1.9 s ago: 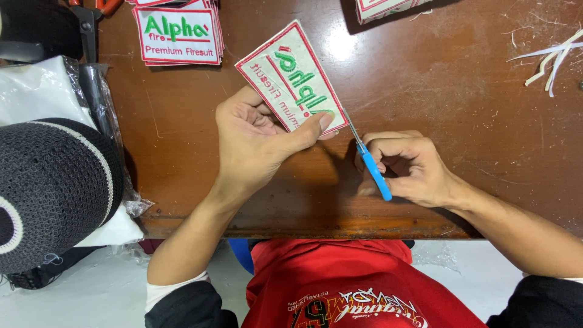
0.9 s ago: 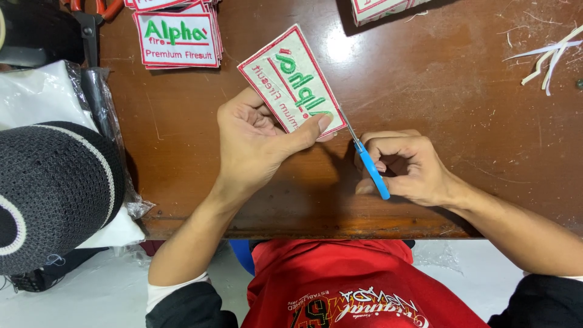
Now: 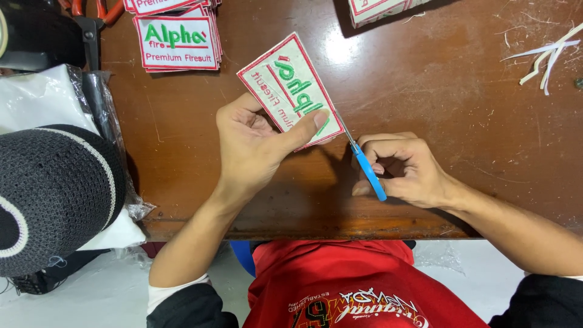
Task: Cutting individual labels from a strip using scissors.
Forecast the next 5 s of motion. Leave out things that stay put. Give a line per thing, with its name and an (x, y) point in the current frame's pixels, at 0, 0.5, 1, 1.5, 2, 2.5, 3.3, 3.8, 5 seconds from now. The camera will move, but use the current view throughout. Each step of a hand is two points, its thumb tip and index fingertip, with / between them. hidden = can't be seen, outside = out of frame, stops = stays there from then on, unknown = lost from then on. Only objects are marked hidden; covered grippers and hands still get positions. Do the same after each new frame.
embroidered Alpha label with red border: (291, 90) (294, 93) (293, 94) (297, 96) (295, 96) (299, 98) (300, 100) stops

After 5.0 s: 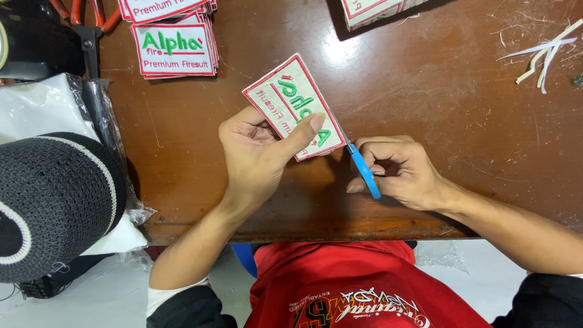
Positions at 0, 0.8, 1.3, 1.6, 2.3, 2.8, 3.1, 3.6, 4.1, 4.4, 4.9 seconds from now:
embroidered Alpha label with red border: (294, 108) (297, 109) (303, 114) (303, 114) (310, 118) (308, 116) (304, 114) (300, 112) (297, 111) (296, 111) (302, 114)
left hand: (318, 120)/(310, 115) (320, 121)/(313, 117) (327, 128)/(318, 118) (325, 126)/(319, 119) (332, 132)/(325, 124) (330, 130)/(323, 123) (327, 127)/(320, 120) (323, 125)/(315, 120) (321, 124)/(313, 119) (319, 122)/(311, 119) (325, 126)/(317, 123)

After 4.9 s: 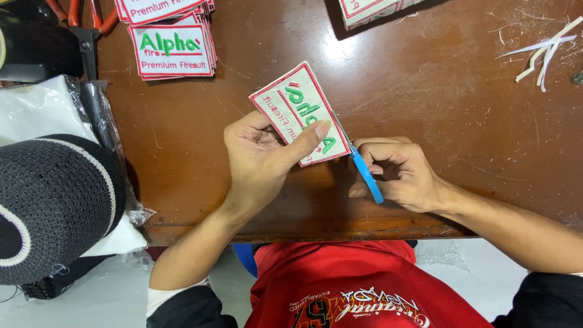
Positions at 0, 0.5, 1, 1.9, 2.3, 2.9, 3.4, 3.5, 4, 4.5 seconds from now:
embroidered Alpha label with red border: (300, 114) (304, 116) (303, 116) (305, 126) (304, 124) (301, 123) (307, 126) stops
left hand: (323, 126)/(315, 123) (326, 128)/(319, 121) (326, 129)/(318, 126) (329, 129)/(323, 140) (326, 128)/(320, 139) (324, 126)/(319, 134) (329, 129)/(324, 138) stops
right hand: (347, 194)/(378, 184) (347, 193)/(380, 181) (343, 191)/(382, 181) (343, 192)/(383, 178) (348, 196)/(386, 177) (344, 193)/(384, 178) (346, 195)/(377, 184) (345, 194)/(378, 183) (344, 192)/(384, 177) (345, 194)/(386, 175)

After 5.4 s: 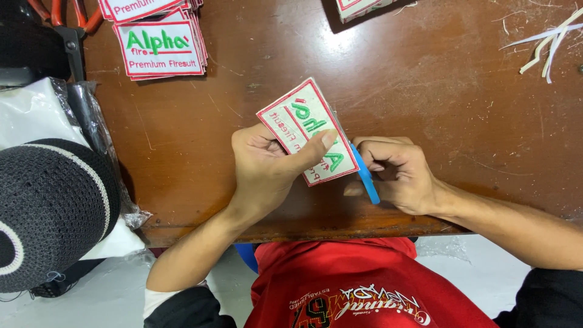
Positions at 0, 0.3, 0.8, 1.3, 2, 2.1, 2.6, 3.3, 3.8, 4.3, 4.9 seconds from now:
embroidered Alpha label with red border: (308, 132) (307, 130) (307, 132) (306, 129) (305, 136) (304, 136) (304, 137) (306, 137) (305, 137) (303, 134) (296, 129)
left hand: (330, 136)/(322, 146) (329, 134)/(322, 142) (330, 137)/(326, 141) (324, 128)/(323, 129) (324, 131)/(317, 141) (324, 131)/(317, 141) (325, 130)/(318, 139) (327, 132)/(321, 136) (325, 132)/(320, 136) (321, 129)/(317, 133) (315, 124)/(311, 129)
right hand: (342, 192)/(385, 176) (349, 195)/(381, 179) (345, 196)/(381, 178) (343, 191)/(380, 179) (343, 198)/(375, 182) (343, 197)/(374, 183) (344, 197)/(379, 179) stops

